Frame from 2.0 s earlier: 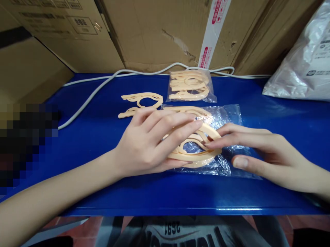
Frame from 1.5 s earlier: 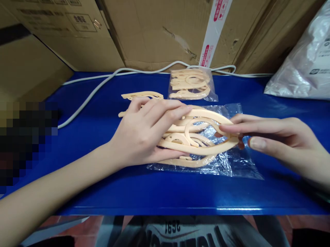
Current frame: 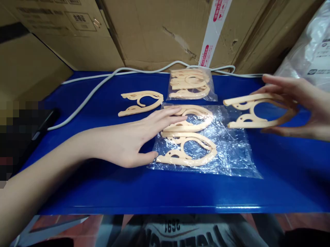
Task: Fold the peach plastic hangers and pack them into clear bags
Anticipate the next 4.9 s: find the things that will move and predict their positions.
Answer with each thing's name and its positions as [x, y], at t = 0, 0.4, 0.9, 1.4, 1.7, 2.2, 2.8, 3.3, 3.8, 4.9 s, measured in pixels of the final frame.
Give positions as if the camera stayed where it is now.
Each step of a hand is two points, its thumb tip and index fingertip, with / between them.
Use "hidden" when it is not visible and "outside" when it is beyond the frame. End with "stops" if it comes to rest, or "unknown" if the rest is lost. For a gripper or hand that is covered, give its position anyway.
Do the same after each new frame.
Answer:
peach folding hanger: [260, 112] [258, 130] [248, 142] [219, 146] [219, 146] [216, 147] [208, 149] [198, 150] [193, 149] [190, 149]
left hand: [157, 149]/[189, 118] [159, 158]/[186, 120] [161, 159]/[187, 122] [164, 164]/[185, 123] unknown
right hand: [265, 125]/[260, 77] [267, 137]/[245, 99] [255, 149]/[240, 113] [231, 160]/[211, 123] [236, 159]/[216, 117] [233, 164]/[212, 120] [235, 154]/[215, 119] [233, 152]/[211, 120] [226, 152]/[208, 123] [219, 154]/[201, 129]

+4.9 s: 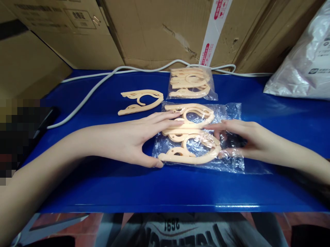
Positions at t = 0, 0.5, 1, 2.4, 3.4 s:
peach folding hanger: [141, 102] [141, 102] [141, 102] [143, 100] [200, 145]
left hand: [159, 168]/[183, 121] [164, 167]/[183, 121] [169, 152]/[185, 111] [154, 111]/[150, 91] [194, 173]/[212, 131]
right hand: [219, 153]/[201, 128] [221, 149]/[204, 125] [220, 147]/[205, 121] [231, 125]/[218, 107] [241, 171]/[231, 147]

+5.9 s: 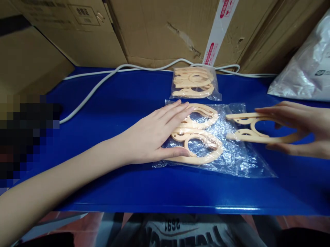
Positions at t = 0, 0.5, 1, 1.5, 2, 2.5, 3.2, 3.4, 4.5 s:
peach folding hanger: [260, 128] [249, 131] [215, 134] [203, 132] [195, 128] [193, 128] stops
clear plastic bag: [203, 138] [203, 137] [203, 138] [203, 138] [203, 137] [203, 137] [204, 138] [205, 139] [196, 132]
left hand: [191, 155]/[193, 108] [191, 155]/[193, 110] [190, 149]/[192, 116] [188, 147]/[191, 120] [187, 145]/[190, 122] [187, 143]/[190, 121] [221, 169]/[224, 137] [224, 173]/[228, 143] [225, 173]/[242, 161]
right hand: [267, 141]/[253, 114] [253, 145]/[238, 114] [236, 149]/[224, 120] [229, 145]/[219, 125] [222, 136]/[226, 131] [221, 136]/[227, 132] [235, 116]/[229, 98] [244, 108]/[234, 97] [222, 148]/[208, 115]

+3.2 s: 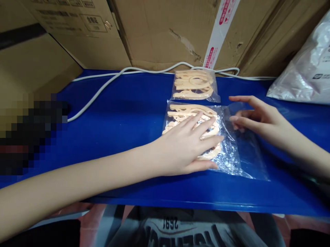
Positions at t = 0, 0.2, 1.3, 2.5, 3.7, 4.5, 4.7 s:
clear plastic bag: [202, 138] [203, 139] [195, 132] [195, 134] [213, 70] [197, 79] [198, 79]
left hand: [216, 166]/[220, 137] [219, 170]/[223, 142] [219, 170]/[234, 158] [216, 161]/[211, 164] [232, 85]/[233, 89] [202, 89]/[215, 85] [203, 88]/[216, 83]
right hand: [230, 117]/[226, 100] [238, 109]/[230, 99] [217, 147]/[204, 116] [224, 132]/[203, 117] [225, 63]/[216, 41] [216, 66]/[205, 62] [220, 59]/[210, 53]

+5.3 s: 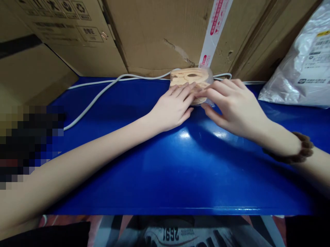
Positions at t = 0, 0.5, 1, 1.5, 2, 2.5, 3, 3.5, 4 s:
clear plastic bag: [192, 82] [191, 83] [191, 83] [191, 83] [191, 83] [191, 83] [191, 82] [195, 85] [193, 136]
left hand: [192, 108]/[197, 92] [191, 132]/[188, 111] [190, 132]/[188, 116] [189, 133]/[188, 116] [189, 132]/[188, 116] [192, 115]/[192, 106] [182, 72]/[180, 82] [182, 88]/[171, 63] [170, 120]/[176, 114]
right hand: [202, 105]/[196, 99] [198, 132]/[190, 118] [198, 131]/[191, 118] [198, 131]/[191, 117] [198, 132]/[191, 117] [200, 121]/[191, 109] [211, 77]/[212, 86] [216, 74]/[211, 84] [208, 132]/[201, 112]

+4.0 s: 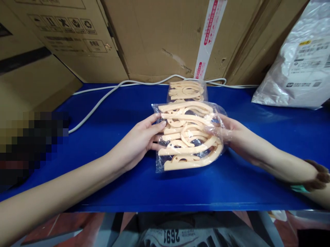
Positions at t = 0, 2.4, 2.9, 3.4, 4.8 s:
clear plastic bag: [189, 136] hidden [301, 131] [312, 127] [312, 127]
clear bag packed with peach hangers: [187, 92] [187, 92] [187, 92] [187, 92] [189, 85]

